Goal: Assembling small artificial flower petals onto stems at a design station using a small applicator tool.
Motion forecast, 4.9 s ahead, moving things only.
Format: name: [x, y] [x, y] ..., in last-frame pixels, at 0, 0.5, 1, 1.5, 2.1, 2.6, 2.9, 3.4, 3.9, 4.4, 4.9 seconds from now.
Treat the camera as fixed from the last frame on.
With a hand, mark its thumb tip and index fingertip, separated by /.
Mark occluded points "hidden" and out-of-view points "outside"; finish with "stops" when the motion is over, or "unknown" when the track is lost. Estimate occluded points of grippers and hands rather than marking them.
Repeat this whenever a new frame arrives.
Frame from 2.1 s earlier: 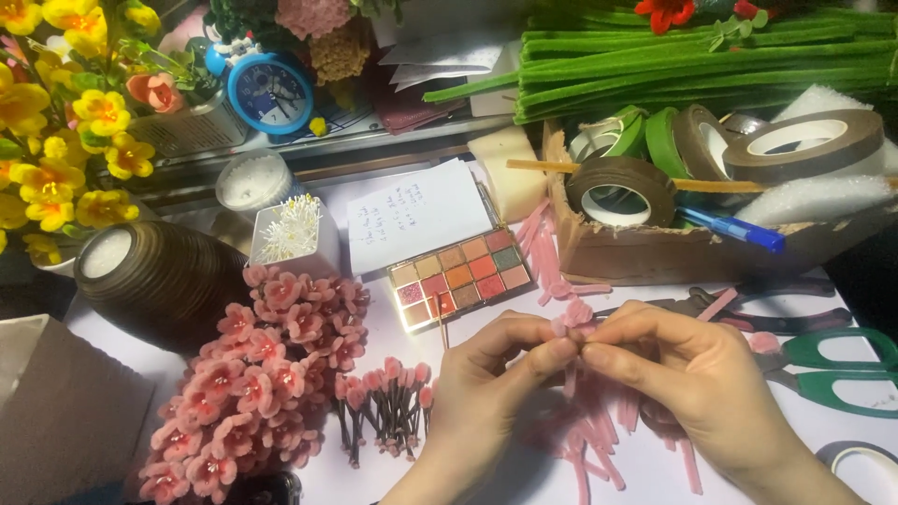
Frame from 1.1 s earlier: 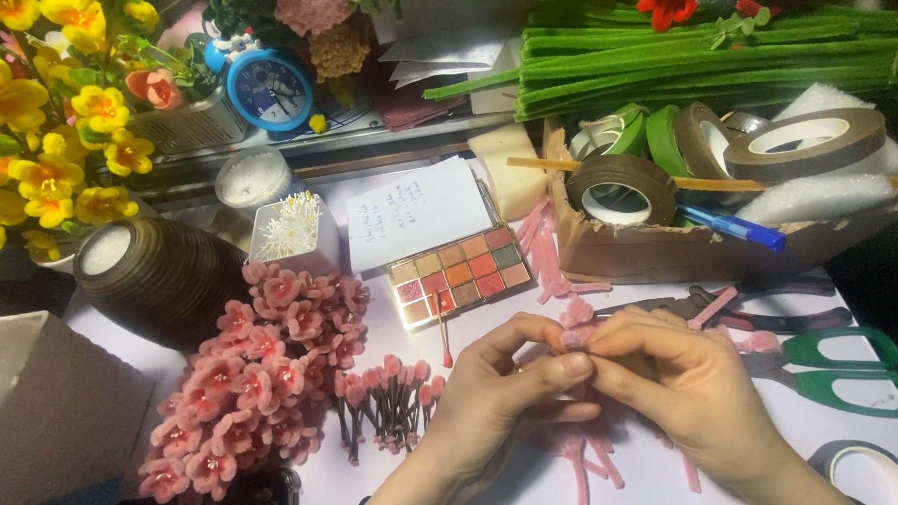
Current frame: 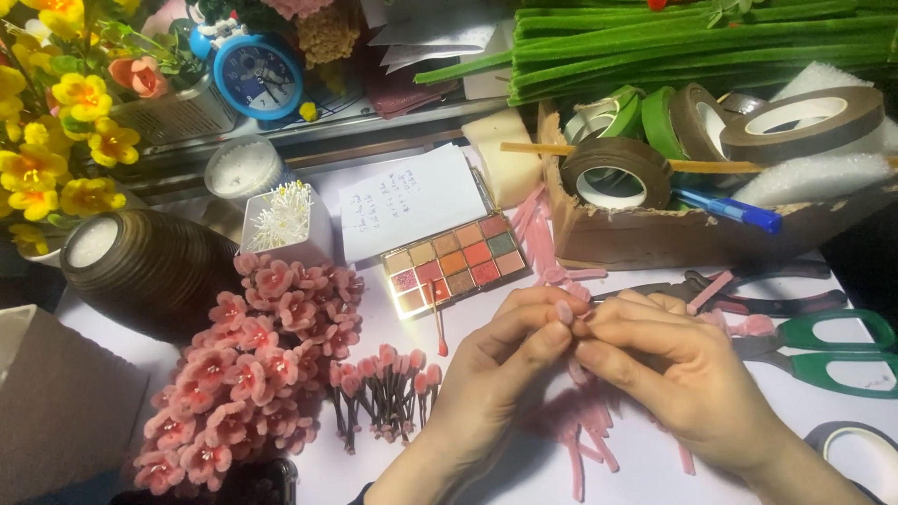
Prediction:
pink flower bud on a stem: [565, 313] [527, 286] [605, 338] [618, 347] [643, 355] [634, 339] [639, 341] [646, 340] [624, 322] [631, 324] [639, 326]
strip of brown floral tape: hidden [561, 330] [637, 448] [632, 454] [661, 473] [643, 453] [638, 444] hidden hidden hidden hidden
left hand: [563, 331]/[578, 328] [537, 313]/[535, 302] [593, 375]/[605, 352] [598, 385]/[599, 376] [611, 409]/[613, 400] [604, 387]/[603, 379] [602, 382]/[601, 383] [596, 388]/[611, 399] [596, 381]/[593, 381] [596, 385]/[600, 388] [599, 386]/[604, 380]
right hand: [584, 357]/[578, 355] [589, 343]/[569, 354] [609, 357]/[594, 356] [602, 368]/[590, 364] [628, 378]/[620, 378] [610, 358]/[601, 346] [605, 364]/[637, 372] [606, 366]/[617, 378] [607, 357]/[575, 348] [594, 356]/[600, 358] [600, 360]/[592, 349]

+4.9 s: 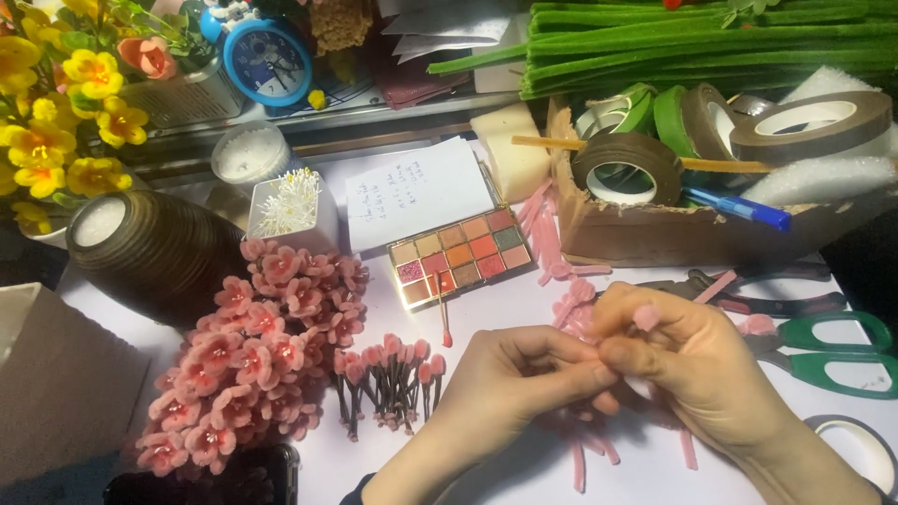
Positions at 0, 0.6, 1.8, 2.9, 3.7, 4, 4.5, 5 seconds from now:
pink flower bud on a stem: [645, 317] [640, 312] [588, 279] [633, 317] [632, 285] [505, 264] [348, 227] [370, 226]
red-tipped cotton swab: [443, 314] [443, 314] [443, 314] [443, 314] [443, 314] [441, 309] [437, 298] [444, 280]
strip of brown floral tape: hidden hidden hidden [662, 429] [644, 425] stops
left hand: [605, 375]/[609, 370] [608, 378]/[608, 381] [568, 329]/[572, 335] [604, 397]/[630, 358] [588, 360]/[588, 349] [494, 290]/[495, 284] [350, 236]/[366, 233] [374, 238]/[381, 239]
right hand: [606, 350]/[598, 340] [597, 344]/[612, 363] [587, 326]/[590, 330] [605, 371]/[596, 407] [608, 317]/[610, 307] [510, 342]/[508, 267] [422, 294]/[414, 295] [438, 283]/[429, 279]

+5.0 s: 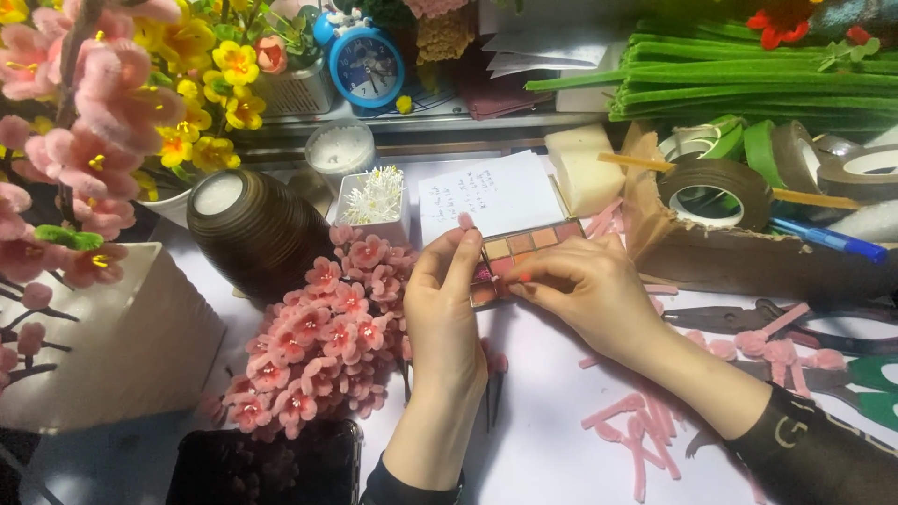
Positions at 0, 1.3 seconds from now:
pink flower bud on a stem: [466, 223] [619, 282]
red-tipped cotton swab: [514, 283] [690, 280]
left hand: [472, 234]/[471, 237] [617, 305]/[609, 283]
right hand: [517, 284]/[510, 279] [662, 271]/[677, 267]

